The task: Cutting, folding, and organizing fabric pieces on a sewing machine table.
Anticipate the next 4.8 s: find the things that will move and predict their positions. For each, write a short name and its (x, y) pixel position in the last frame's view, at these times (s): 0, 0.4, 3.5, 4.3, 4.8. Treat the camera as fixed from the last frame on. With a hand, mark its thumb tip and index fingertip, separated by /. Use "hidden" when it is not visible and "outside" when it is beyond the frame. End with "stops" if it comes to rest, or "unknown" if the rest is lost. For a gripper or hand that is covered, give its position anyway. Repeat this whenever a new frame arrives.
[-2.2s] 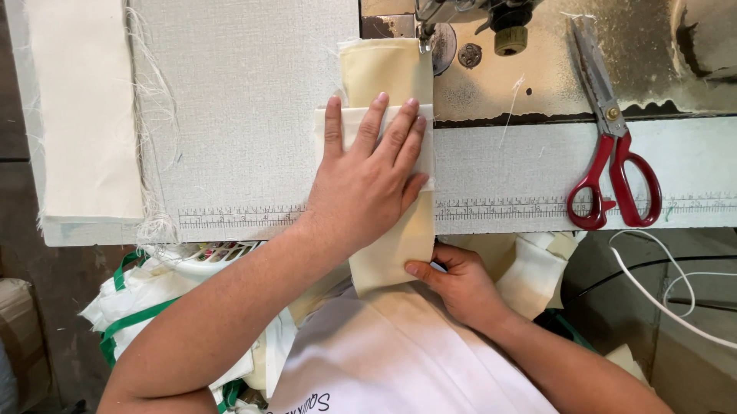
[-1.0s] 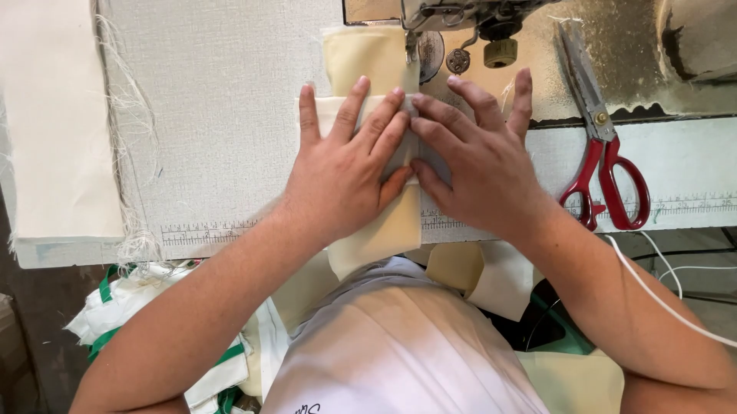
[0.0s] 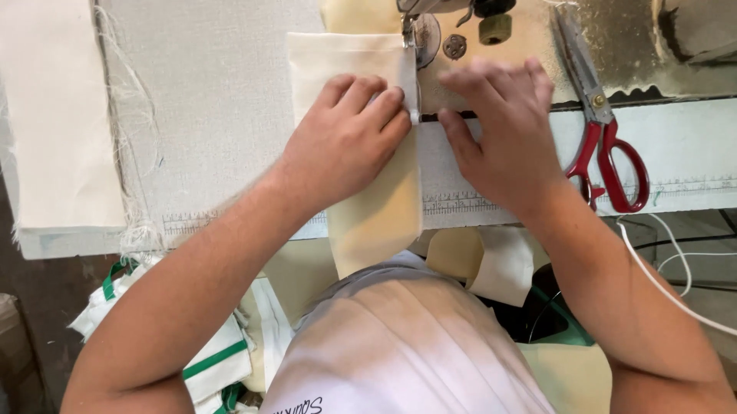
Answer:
yellow fabric strip with white pocket: (368, 98) (369, 99) (360, 50) (321, 105) (298, 139)
red-handled scissors: (600, 116) (600, 116) (600, 116) (600, 116) (597, 136)
left hand: (392, 116)/(390, 120) (411, 148)/(393, 128) (424, 63)/outside unknown
right hand: (439, 114)/(439, 85) (417, 196)/(428, 158) unknown

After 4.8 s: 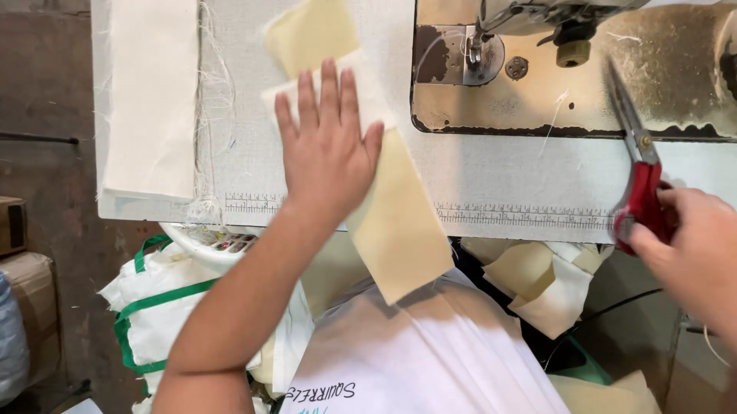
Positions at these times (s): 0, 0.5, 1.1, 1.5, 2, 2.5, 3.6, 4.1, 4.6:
yellow fabric strip with white pocket: (357, 132) (337, 140) (360, 156) (471, 322) (537, 284) (537, 281) (537, 281) (537, 281) hidden
red-handled scissors: (645, 159) (442, 240) (685, 107) outside stops
long white fabric strip: (153, 80) (153, 80) (153, 80) (153, 80) (152, 79) (150, 77) (196, 56) (379, 114) (404, 132)
left hand: (380, 122)/(348, 68) (372, 149)/(332, 100) (337, 120)/(315, 152) (395, 273)/(402, 281) (506, 256)/(496, 261) (203, 189)/(188, 180) (218, 128)/(217, 133) (427, 155)/(398, 90) (415, 194)/(397, 190)
right hand: (633, 229)/(643, 218) (482, 269)/(466, 299) (649, 173)/(687, 133) (536, 371)/(531, 353) (579, 300)/(588, 288) (501, 343)/(500, 338) unknown

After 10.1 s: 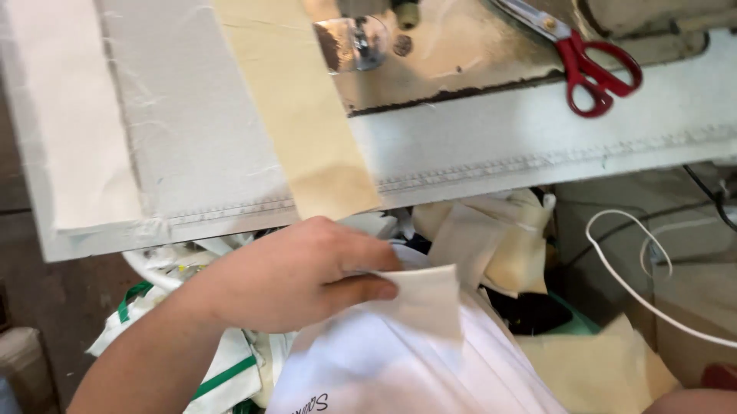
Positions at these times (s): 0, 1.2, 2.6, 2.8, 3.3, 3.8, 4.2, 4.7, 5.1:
long yellow fabric strip: (294, 86) (294, 86) (296, 101) (294, 99) (320, 76) (325, 67) (324, 62) (327, 54) (326, 52)
white hemmed fabric rectangle: (409, 308) (292, 143) (283, 140) (279, 141) (300, 113) (298, 98) (295, 95) (295, 87) (294, 82)
left hand: (396, 284)/(388, 286) (308, 99)/(295, 103) (308, 99)/(309, 68) (321, 86)/(315, 45) (353, 62)/(357, 19) (356, 52)/(353, 16) (363, 79)/(357, 64) (368, 101)/(357, 75) (372, 126)/(362, 102)

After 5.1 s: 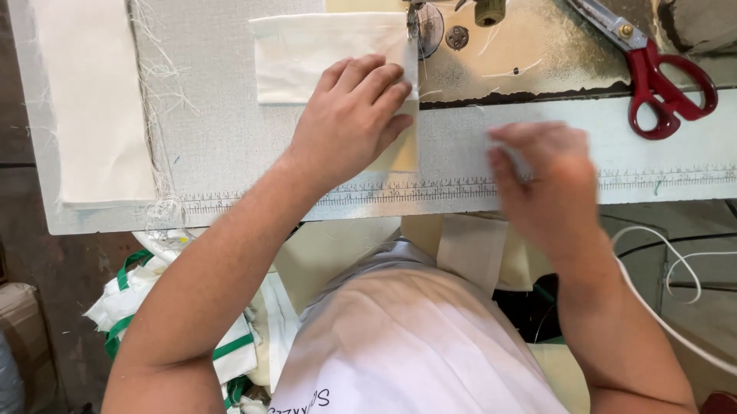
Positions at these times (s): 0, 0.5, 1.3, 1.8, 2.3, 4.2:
long yellow fabric strip: (372, 29) (373, 29) (375, 27) (374, 26) (378, 2) (251, 11)
white hemmed fabric rectangle: (332, 59) (332, 58) (335, 55) (336, 53) (330, 22) (304, 75)
left hand: (410, 116)/(404, 89) (399, 119)/(401, 89) (408, 128)/(398, 95) (406, 133)/(400, 94) (404, 102)/(398, 54) (345, 21)/outside
right hand: (497, 149)/(492, 136) (447, 181)/(415, 168) (418, 174)/(412, 164) (433, 178)/(417, 167) (433, 134)/(416, 123) (594, 80)/(593, 68)

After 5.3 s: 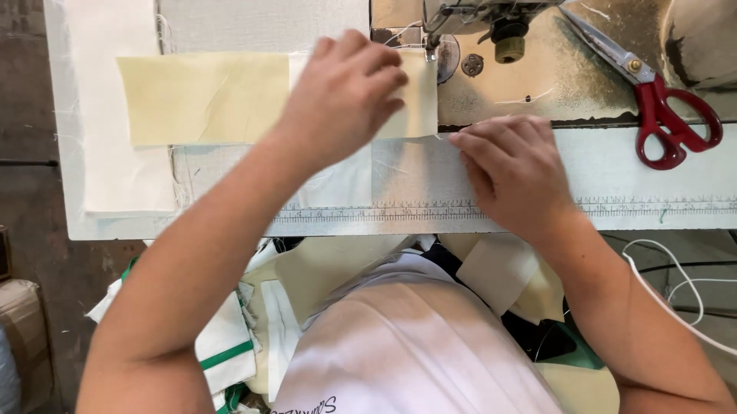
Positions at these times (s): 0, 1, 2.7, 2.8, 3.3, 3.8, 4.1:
long yellow fabric strip: (274, 98) (272, 79) (294, 116) (375, 186) (419, 193) (421, 185) (418, 186)
white hemmed fabric rectangle: (332, 138) (330, 112) (353, 121) (416, 148) (456, 150) (457, 143) (462, 146)
left hand: (403, 98)/(398, 81) (419, 98)/(416, 59) (296, 130)/(294, 117) (368, 190)/(337, 194) (456, 182)/(442, 100) (455, 191)/(442, 114) (478, 112)/(484, 100)
right hand: (467, 149)/(455, 138) (476, 133)/(432, 112) (578, 154)/(597, 132) (550, 164)/(564, 143) (463, 220)/(469, 163) (526, 123)/(571, 71) (532, 174)/(528, 157)

